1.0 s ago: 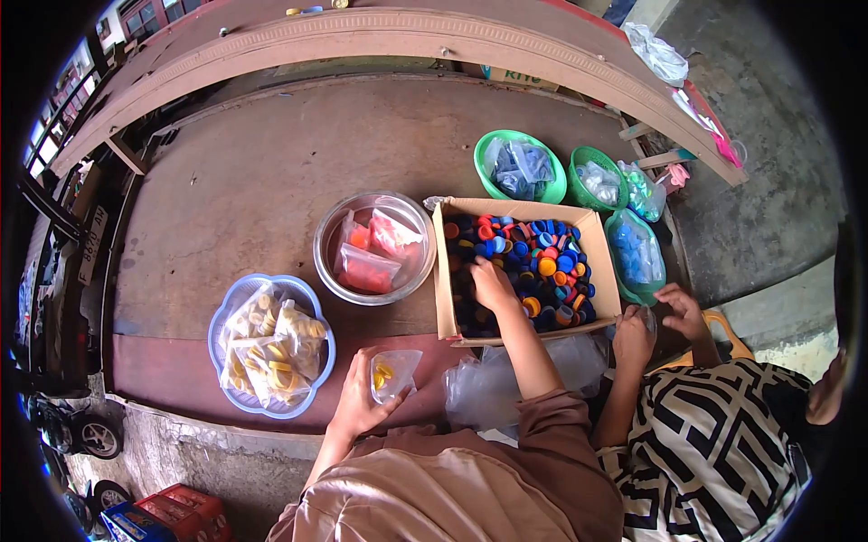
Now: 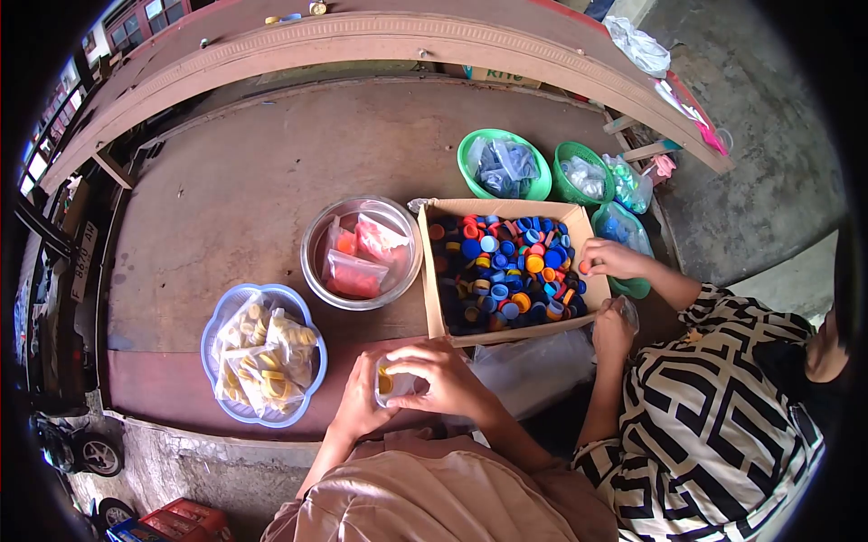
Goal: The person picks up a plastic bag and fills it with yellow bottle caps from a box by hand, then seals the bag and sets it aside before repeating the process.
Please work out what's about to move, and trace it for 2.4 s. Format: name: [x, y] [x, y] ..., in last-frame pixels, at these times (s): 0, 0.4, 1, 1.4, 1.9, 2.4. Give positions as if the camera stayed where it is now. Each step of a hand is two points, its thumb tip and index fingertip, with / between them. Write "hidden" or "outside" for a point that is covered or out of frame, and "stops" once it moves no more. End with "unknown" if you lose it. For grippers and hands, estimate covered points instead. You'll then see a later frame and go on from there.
small clear plastic bag of yellow caps: [395, 381] [385, 383] [389, 376] [380, 377] [375, 378] [369, 380]
left hand: [406, 396]/[386, 352] [395, 398]/[374, 359] [401, 391]/[380, 351] [394, 393]/[372, 356] [389, 392]/[366, 355] [385, 394]/[362, 356]
right hand: [397, 386]/[398, 364] [456, 294]/[455, 288] [456, 291]/[448, 281] [452, 290]/[454, 294] [451, 286]/[457, 291] [462, 274]/[465, 268]

